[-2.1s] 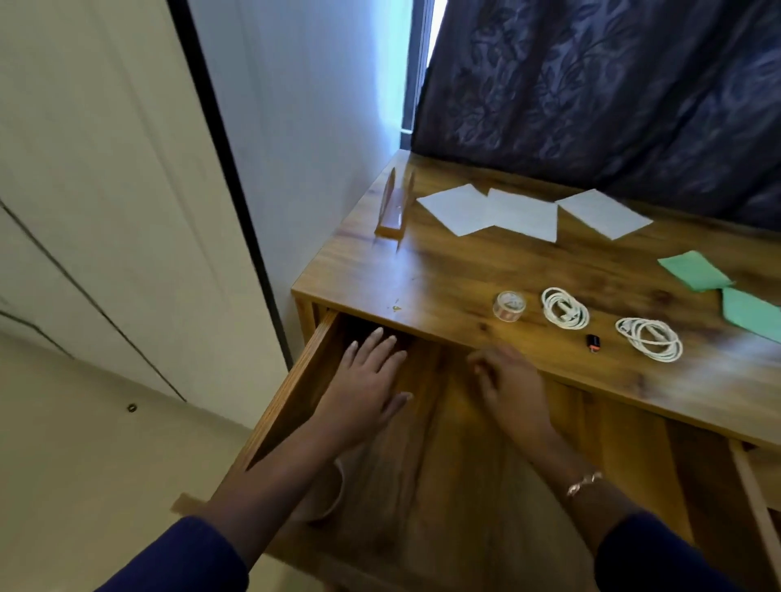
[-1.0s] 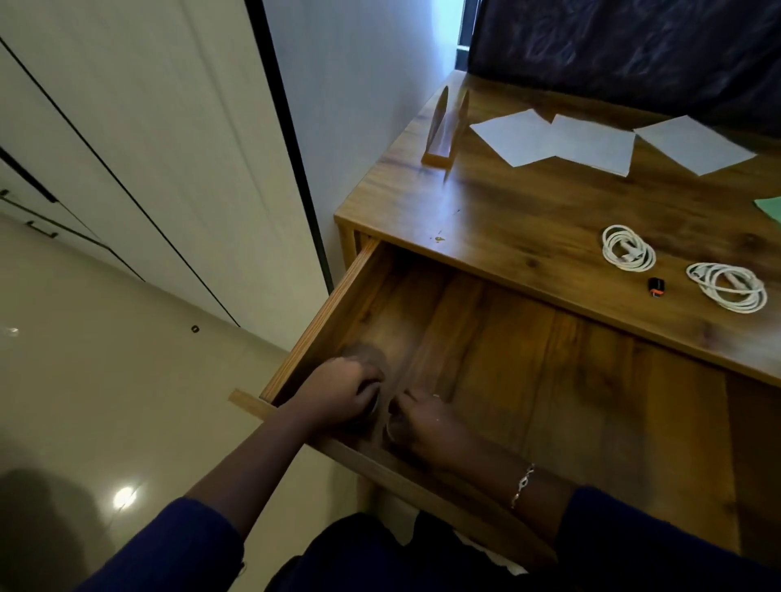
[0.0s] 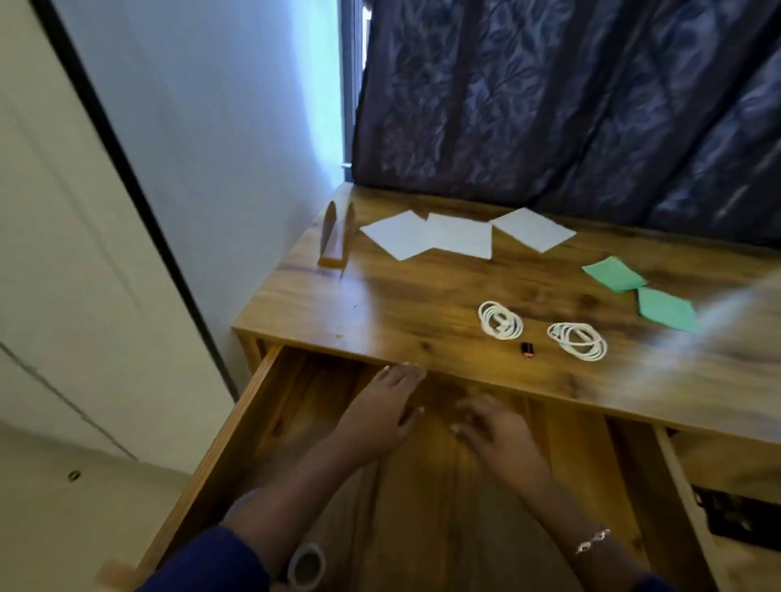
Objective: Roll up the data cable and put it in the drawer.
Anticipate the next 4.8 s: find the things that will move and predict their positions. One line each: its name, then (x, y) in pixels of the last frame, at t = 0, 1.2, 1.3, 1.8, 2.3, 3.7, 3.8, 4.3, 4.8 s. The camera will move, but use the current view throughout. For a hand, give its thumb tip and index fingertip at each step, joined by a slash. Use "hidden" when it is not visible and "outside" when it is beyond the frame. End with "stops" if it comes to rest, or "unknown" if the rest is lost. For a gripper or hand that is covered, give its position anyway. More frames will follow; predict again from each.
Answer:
coiled white data cable: (500, 321) (488, 320) (488, 318) (486, 319) (457, 354) (371, 570) (371, 571) (378, 561) (378, 561)
left hand: (425, 400)/(428, 360) (463, 286)/(461, 305) (468, 283)/(465, 302) (469, 285)/(475, 304) (429, 319)/(456, 338) (365, 520)/(370, 516) (373, 516)/(376, 510) (438, 482)/(431, 476) (557, 377)/(545, 344)
right hand: (446, 424)/(447, 408) (505, 317)/(507, 309) (498, 316)/(503, 307) (497, 325)/(497, 311) (470, 355)/(468, 340) (384, 572)/(385, 527) (384, 561)/(387, 522) (470, 492)/(468, 481) (595, 368)/(593, 360)

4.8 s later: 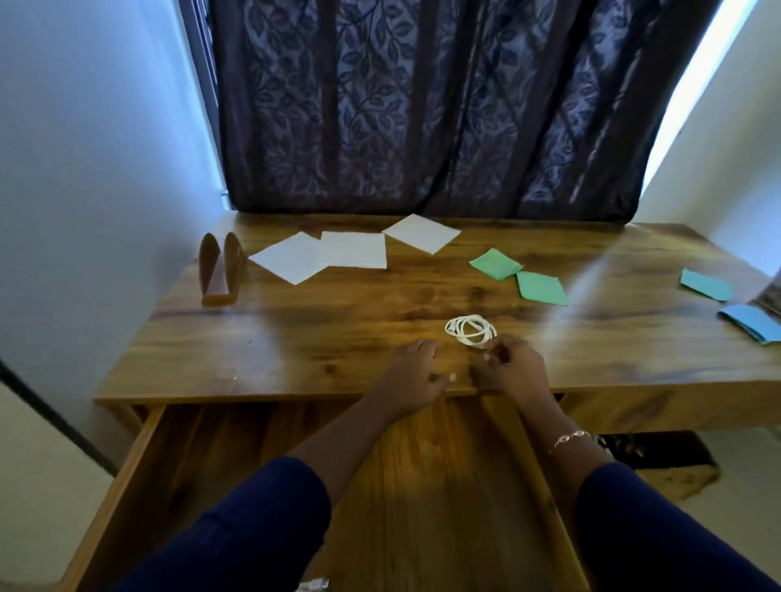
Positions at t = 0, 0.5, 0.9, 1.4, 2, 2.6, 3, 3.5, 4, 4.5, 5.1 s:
coiled white data cable: (471, 331) (472, 328) (475, 329) (470, 360) (391, 573) outside outside stops
small black and red adapter: (428, 352) (428, 352) (428, 352) (428, 352) (428, 352) (428, 352) (428, 352) (430, 352) (431, 449) (433, 586) hidden
left hand: (454, 373)/(441, 342) (452, 335)/(455, 327) (458, 334)/(459, 317) (444, 359)/(451, 344) (365, 541)/(368, 554) (346, 581)/(346, 575) (376, 495)/(383, 481) (422, 379)/(418, 334) (413, 395)/(410, 353) (386, 499)/(390, 452) (356, 559)/(356, 509)
right hand: (487, 355)/(485, 348) (493, 328)/(493, 328) (478, 328)/(494, 330) (479, 366)/(485, 360) (412, 554)/(409, 545) outside/(391, 573) (406, 524)/(402, 514) (425, 354)/(412, 340) (431, 356)/(424, 349) outside/(417, 567) outside/(402, 590)

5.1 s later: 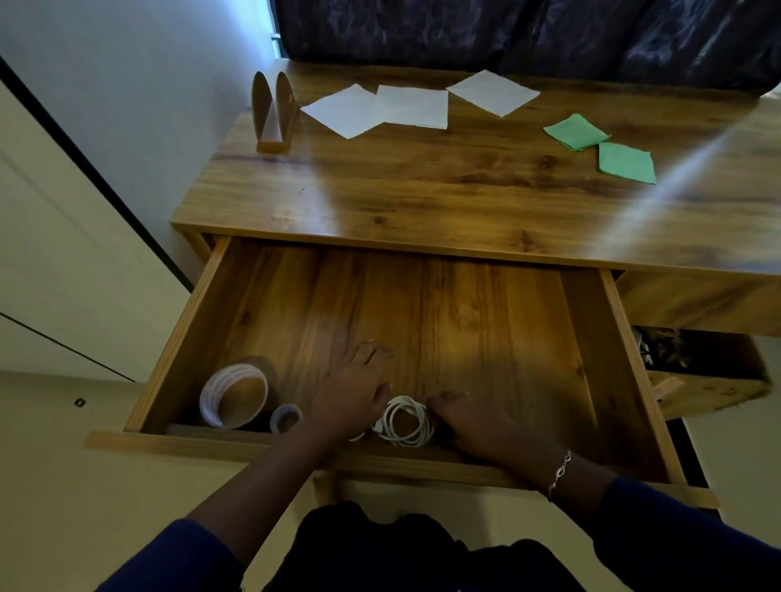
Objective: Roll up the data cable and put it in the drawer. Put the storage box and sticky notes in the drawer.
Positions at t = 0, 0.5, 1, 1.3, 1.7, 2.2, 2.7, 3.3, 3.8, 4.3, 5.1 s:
wooden desk drawer: (409, 360) (409, 360) (419, 350) (416, 325) (412, 306) (404, 292) (399, 298) (361, 306) stops
left hand: (392, 376)/(395, 341) (355, 380)/(360, 365) (372, 348)/(372, 337) (406, 319)/(387, 282) (408, 305)/(390, 224) (387, 275)/(388, 235) (424, 251)/(414, 212) (584, 194)/(566, 187) (771, 181)/(760, 181) outside outside
right hand: (435, 432)/(428, 409) (392, 405)/(398, 395) (370, 427)/(376, 375) (382, 368)/(398, 307) (392, 304)/(413, 227) (413, 256)/(410, 216) (419, 254)/(417, 220) (550, 203)/(557, 204) (747, 189)/(738, 195) outside outside

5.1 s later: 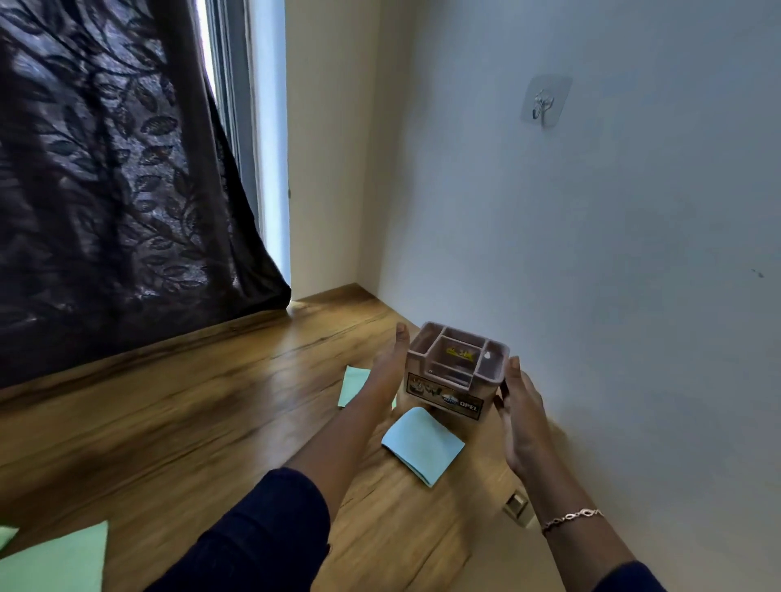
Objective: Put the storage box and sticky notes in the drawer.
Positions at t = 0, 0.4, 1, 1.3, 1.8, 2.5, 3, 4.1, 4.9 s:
plastic storage box with compartments: (454, 369) (323, 428) outside hidden hidden hidden hidden hidden hidden
green sticky note pad: (6, 535) (6, 535) (6, 535) (6, 535) (6, 535) (6, 535) (6, 535) (6, 535) outside
green sticky note pad: (59, 563) (59, 563) (59, 563) (59, 563) (59, 563) (59, 563) (59, 563) (64, 582) (66, 591)
left hand: (402, 323)/(411, 345) (227, 380)/(271, 391) unknown
right hand: (510, 357)/(489, 355) (381, 437)/(358, 429) unknown

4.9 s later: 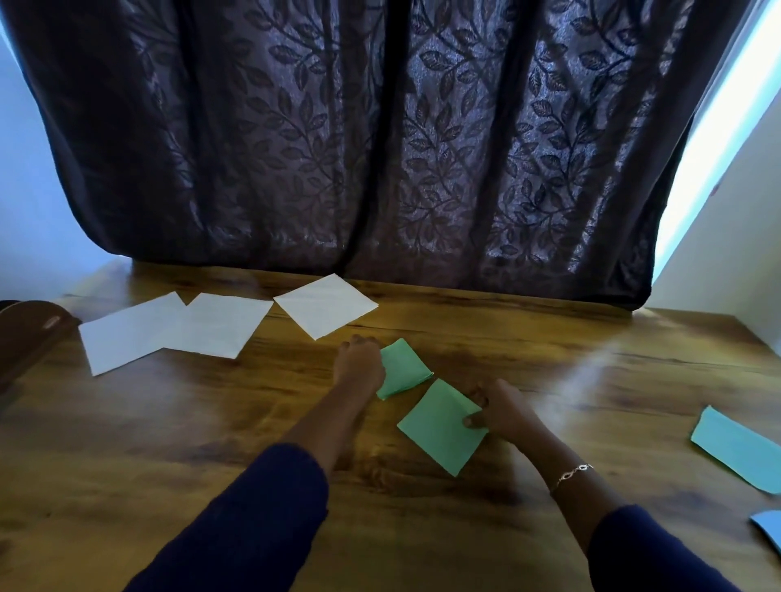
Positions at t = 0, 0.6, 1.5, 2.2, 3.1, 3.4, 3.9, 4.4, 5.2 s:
green sticky note pad: (402, 367) (379, 368) (29, 469) outside outside stops
green sticky note pad: (444, 426) (421, 417) (121, 473) (54, 492) (46, 503) stops
green sticky note pad: (740, 449) (740, 449) (740, 449) (740, 449) (740, 449) (740, 449) (740, 449) (740, 449) (716, 440)
blue sticky note pad: (769, 526) (769, 526) (769, 526) (769, 526) (769, 526) (769, 526) (769, 526) outside outside
left hand: (384, 365)/(371, 343) (352, 369)/(344, 363) outside outside/(7, 484) (176, 498)/(219, 419) (367, 482)/(377, 410) (612, 479)/(616, 424) (719, 464)/(732, 445) (699, 441)/(701, 440)
right hand: (463, 423)/(468, 409) (450, 401)/(446, 396) (147, 436)/(142, 432) outside/(58, 455) (238, 486)/(263, 455) (387, 481)/(395, 451) (648, 500)/(645, 471) (767, 533)/outside outside

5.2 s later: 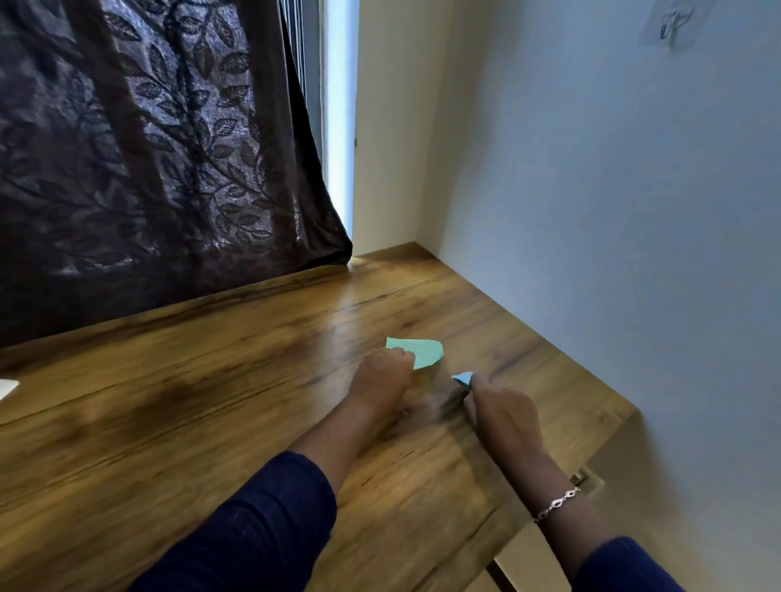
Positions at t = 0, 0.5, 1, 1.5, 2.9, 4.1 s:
green sticky note pad: (415, 353) (329, 362) outside outside outside outside
blue sticky note pad: (466, 380) (396, 391) (148, 545) outside outside outside
left hand: (401, 363)/(404, 360) (285, 358)/(292, 371) outside unknown
right hand: (477, 436)/(482, 420) (424, 372)/(428, 393) (158, 537)/(142, 563) outside unknown

